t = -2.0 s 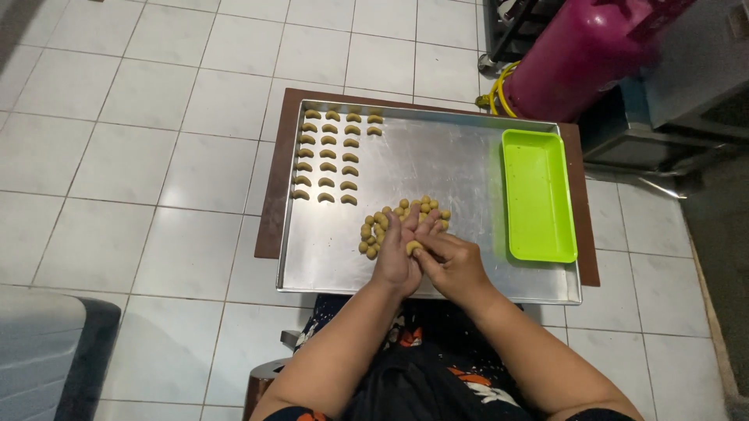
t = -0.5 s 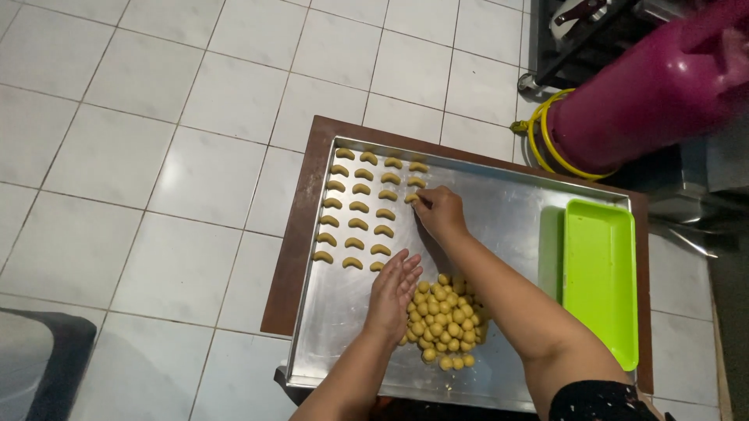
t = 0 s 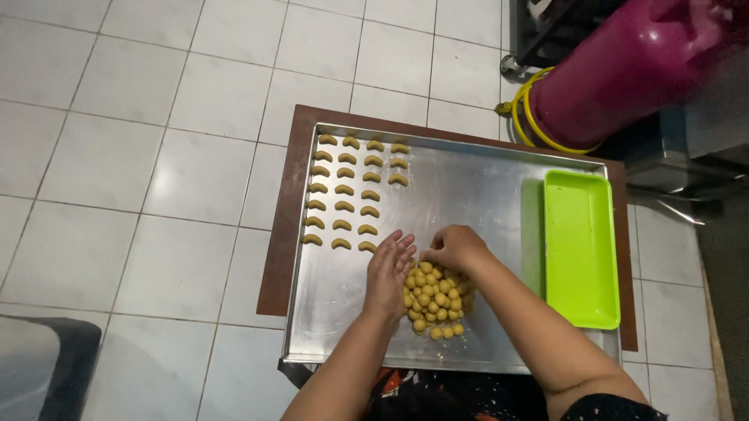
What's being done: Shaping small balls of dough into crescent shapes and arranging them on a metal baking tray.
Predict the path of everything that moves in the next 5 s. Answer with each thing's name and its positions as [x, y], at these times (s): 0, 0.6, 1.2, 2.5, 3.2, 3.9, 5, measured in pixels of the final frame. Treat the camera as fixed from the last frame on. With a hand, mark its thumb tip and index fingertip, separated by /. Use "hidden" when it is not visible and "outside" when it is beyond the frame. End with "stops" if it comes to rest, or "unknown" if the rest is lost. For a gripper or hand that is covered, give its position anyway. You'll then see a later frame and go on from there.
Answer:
left hand: [393, 242]/[399, 231] [414, 265]/[466, 265] [452, 336]/[537, 347] [406, 329]/[496, 308] [414, 313]/[464, 291] [431, 317]/[491, 281] [407, 329]/[489, 287]
right hand: [424, 255]/[434, 251] [446, 329]/[446, 308] outside/[455, 319] [441, 378]/[471, 319] outside/[430, 343] [452, 395]/[476, 295] [461, 376]/[476, 282]

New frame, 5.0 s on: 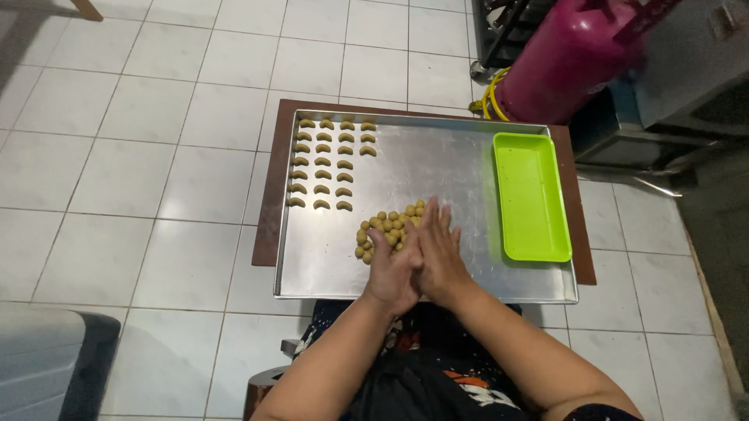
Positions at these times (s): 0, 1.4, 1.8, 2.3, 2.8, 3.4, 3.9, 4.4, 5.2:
small yellow dough piece: hidden hidden hidden [402, 252] [397, 249] [387, 185] [370, 164] stops
left hand: [357, 221]/[432, 203] [394, 280]/[422, 203] [365, 230]/[421, 199] [350, 222]/[414, 209] [357, 207]/[394, 206] [339, 194]/[361, 193] [336, 190]/[353, 187] [336, 191]/[353, 187] [366, 205]/[405, 203]
right hand: [409, 268]/[425, 205] [410, 265]/[430, 202] [404, 260]/[425, 199] [432, 233]/[426, 204] [400, 255]/[395, 237] [392, 189]/[393, 183] [376, 168]/[378, 163] [377, 173]/[383, 166] [383, 255]/[384, 236]

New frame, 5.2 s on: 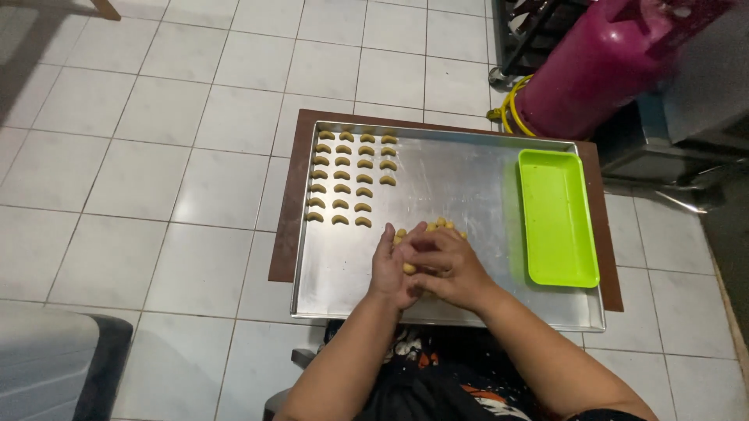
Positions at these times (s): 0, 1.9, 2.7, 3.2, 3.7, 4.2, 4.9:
small yellow dough piece: [408, 268] hidden hidden hidden hidden [419, 281] [409, 255]
left hand: [387, 226]/[425, 224] [397, 253]/[451, 245] [390, 261]/[450, 240] [388, 255]/[455, 241] [390, 253]/[445, 233] [370, 249]/[430, 242] [383, 226]/[409, 220]
right hand: [404, 280]/[405, 261] [415, 343]/[425, 263] [419, 353]/[434, 257] [433, 287]/[455, 223] [430, 276]/[458, 215] [452, 267]/[451, 222] [408, 261]/[409, 253]

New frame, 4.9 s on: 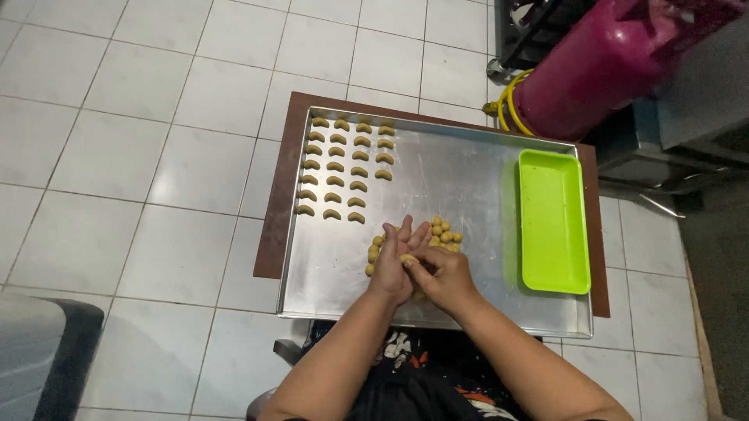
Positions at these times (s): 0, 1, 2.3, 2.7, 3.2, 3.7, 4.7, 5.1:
small yellow dough piece: [407, 258] [383, 187] stops
left hand: [380, 225]/[406, 218] [340, 200]/[347, 193] [378, 213]/[386, 206] [403, 221]/[432, 221] [396, 250]/[472, 245] [406, 303]/[468, 265] [392, 304]/[461, 267] [392, 266]/[475, 256]
right hand: [405, 263]/[406, 254] [389, 195]/[391, 187] [437, 240]/[430, 235] [422, 267]/[427, 259] [442, 302]/[453, 234] [423, 312]/[457, 226] [415, 336]/[446, 246] [428, 320]/[456, 237]

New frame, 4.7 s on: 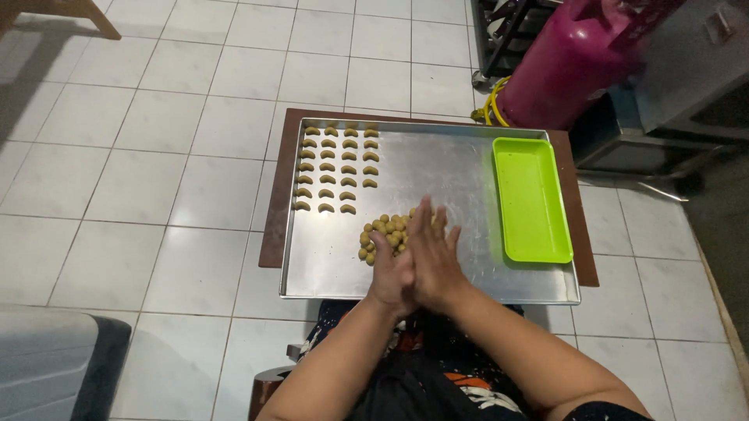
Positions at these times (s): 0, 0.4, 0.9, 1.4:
left hand: [362, 248]/[425, 221] [366, 225]/[439, 214] [372, 246]/[421, 207] [368, 225]/[420, 203]
right hand: [394, 289]/[418, 212] [404, 274]/[427, 205] [409, 248]/[438, 190] [401, 248]/[430, 190]

